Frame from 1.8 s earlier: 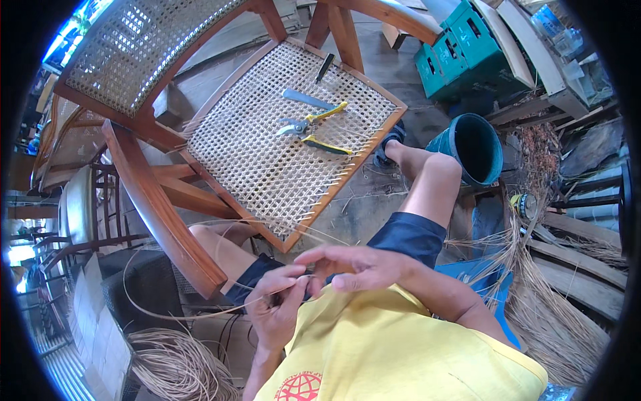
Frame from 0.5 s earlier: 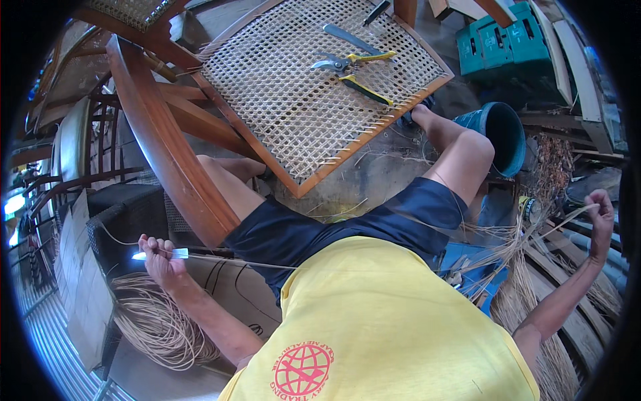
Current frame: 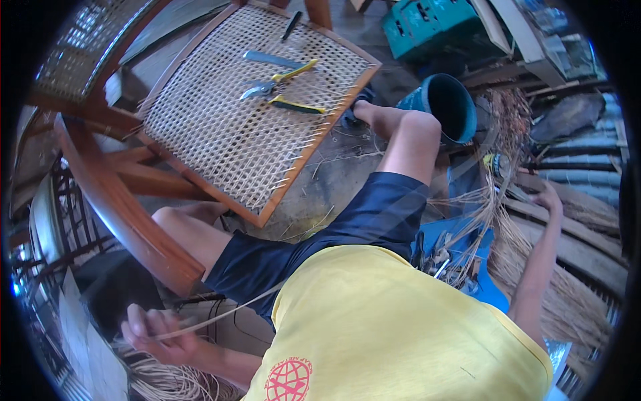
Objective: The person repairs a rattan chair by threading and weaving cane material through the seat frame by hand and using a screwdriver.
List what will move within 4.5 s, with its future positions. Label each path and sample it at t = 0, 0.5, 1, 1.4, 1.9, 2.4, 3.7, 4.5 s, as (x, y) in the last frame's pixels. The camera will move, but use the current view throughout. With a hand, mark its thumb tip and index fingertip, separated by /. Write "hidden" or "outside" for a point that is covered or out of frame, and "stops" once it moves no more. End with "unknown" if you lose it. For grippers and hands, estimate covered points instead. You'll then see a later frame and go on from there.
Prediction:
long thin rattan cane strand: (262, 296) (344, 191) (367, 166) (387, 148) (381, 150) (374, 149) (534, 130) (482, 202)
small metal knife: (193, 273) (278, 192) (256, 185) (250, 180) (246, 175) hidden hidden (232, 126)
left hand: (129, 335)/(133, 334) (319, 182)/(311, 176) (272, 155)/(274, 155) (256, 146)/(262, 145) (253, 145)/(253, 143) (237, 122)/(241, 122) (319, 48)/(316, 29) (178, 0)/outside
right hand: (531, 200)/(537, 182) (366, 206)/(354, 191) (431, 184)/(426, 182) (474, 165)/(475, 167) (520, 183)/(525, 188) (473, 210)/(476, 213) (554, 192)/(550, 188) (516, 267)/(514, 268)

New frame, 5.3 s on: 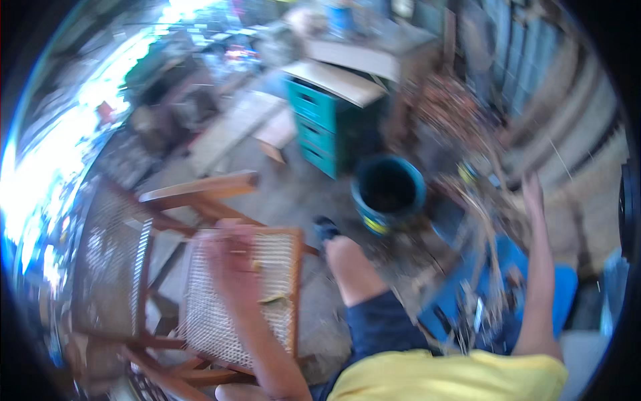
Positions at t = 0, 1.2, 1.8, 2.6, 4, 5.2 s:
long thin rattan cane strand: hidden (281, 231) (337, 236) (271, 182) (384, 198) (357, 208)
small blue cloth: hidden hidden hidden (424, 247) (411, 171) (428, 173)
left hand: (202, 249)/(212, 235) (312, 242)/(317, 238) (338, 212)/(336, 200) (325, 213)/(315, 208) (339, 233)/(339, 231) (161, 329)/(162, 329)
right hand: (529, 173)/(536, 165) (483, 216)/(497, 205) (468, 207)/(479, 195) (423, 260)/(419, 244) (409, 160)/(407, 164) (434, 158)/(431, 157)

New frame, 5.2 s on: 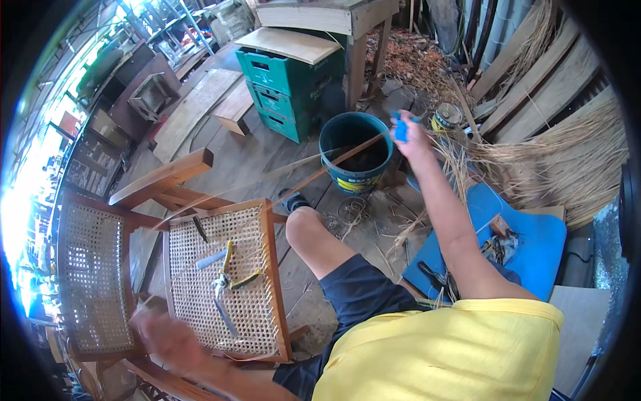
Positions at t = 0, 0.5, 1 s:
long thin rattan cane strand: (325, 168) (315, 191) (292, 163)
small blue cloth: (401, 129) (371, 120) (333, 155)
left hand: (147, 325)/(148, 326) (258, 169)/(258, 166) (88, 257)/(77, 247)
right hand: (406, 113)/(403, 113) (405, 118)/(359, 103) (357, 158)/(345, 147)

